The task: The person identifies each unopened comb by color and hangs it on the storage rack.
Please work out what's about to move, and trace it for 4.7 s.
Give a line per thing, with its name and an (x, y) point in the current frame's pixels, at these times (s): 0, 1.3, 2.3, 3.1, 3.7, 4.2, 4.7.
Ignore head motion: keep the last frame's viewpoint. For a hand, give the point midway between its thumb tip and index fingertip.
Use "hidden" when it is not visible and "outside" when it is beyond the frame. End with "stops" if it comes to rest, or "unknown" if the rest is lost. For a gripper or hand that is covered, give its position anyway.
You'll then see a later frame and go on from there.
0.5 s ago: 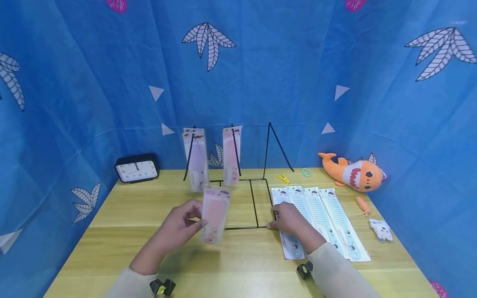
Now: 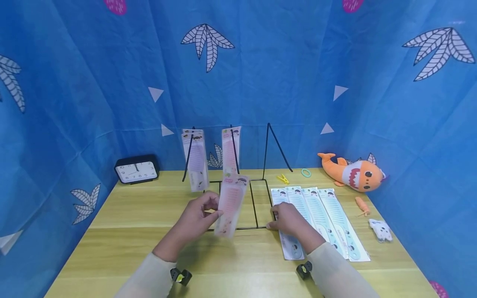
packaged pink comb: (231, 205) (231, 173) (230, 161) stops
left hand: (223, 207) (226, 177) (225, 167) (220, 191) (208, 216) stops

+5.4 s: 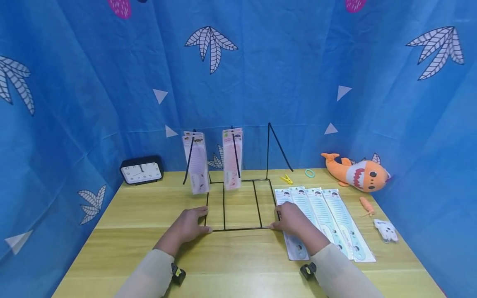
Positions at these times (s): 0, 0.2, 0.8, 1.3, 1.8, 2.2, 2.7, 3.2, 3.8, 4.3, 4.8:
packaged light blue comb: (347, 223) (347, 223) (347, 223) (347, 223) (345, 221) (345, 221) (345, 221) (345, 221) (350, 214) (334, 183) (305, 194)
right hand: (274, 218) (274, 217) (288, 214) (341, 212) (349, 223) (349, 224) (350, 229) (352, 225) (361, 209) (342, 191) (310, 200)

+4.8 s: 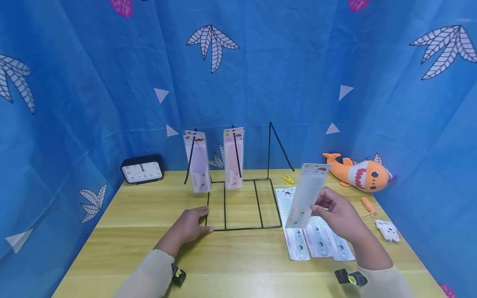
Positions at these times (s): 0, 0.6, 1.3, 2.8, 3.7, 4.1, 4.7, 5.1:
packaged light blue comb: (306, 195) (290, 200) (288, 198) (271, 160) (270, 155) stops
packaged light blue comb: (332, 232) (332, 232) (332, 232) (332, 232) (332, 232) (332, 232) (332, 232) (329, 219)
right hand: (311, 200) (299, 207) (296, 205) (281, 166) (277, 161) (283, 165) (318, 198) (331, 218)

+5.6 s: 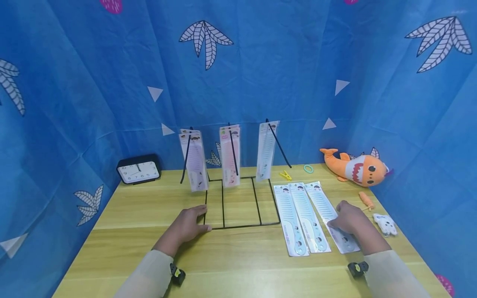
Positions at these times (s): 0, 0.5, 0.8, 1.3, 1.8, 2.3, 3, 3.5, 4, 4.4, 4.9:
packaged light blue comb: (330, 215) (332, 214) (333, 213) (338, 204) (323, 177) (302, 194) (287, 198) (283, 194) (275, 175) (269, 163) (267, 157)
right hand: (334, 218) (336, 219) (339, 213) (345, 198) (329, 187) (305, 197) (294, 205) (293, 200) (285, 182) (279, 170) (276, 164)

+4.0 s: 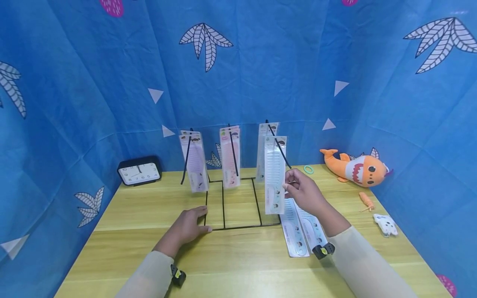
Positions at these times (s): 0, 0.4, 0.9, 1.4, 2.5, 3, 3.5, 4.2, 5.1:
packaged light blue comb: (275, 175) (269, 164) (268, 158) (268, 156) stops
packaged light blue comb: (309, 220) (309, 220) (309, 220) (309, 220) (310, 218) (313, 217) (319, 218) (328, 213) (322, 189)
right hand: (286, 183) (279, 171) (276, 165) (277, 165) (308, 208) (315, 218) (326, 223) (335, 218) (319, 192)

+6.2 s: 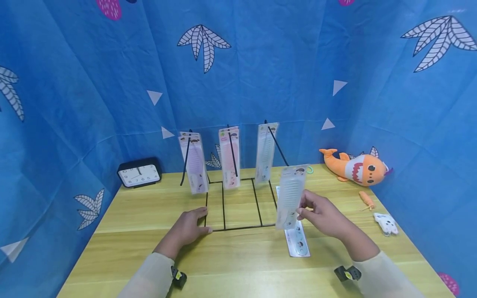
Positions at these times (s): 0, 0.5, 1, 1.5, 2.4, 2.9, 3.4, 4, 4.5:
packaged light blue comb: (291, 197) (287, 197) (283, 192) (275, 174) (269, 159) (268, 157) stops
right hand: (296, 206) (292, 206) (291, 204) (283, 185) (278, 170) (277, 168) (277, 168) (278, 168) (287, 204)

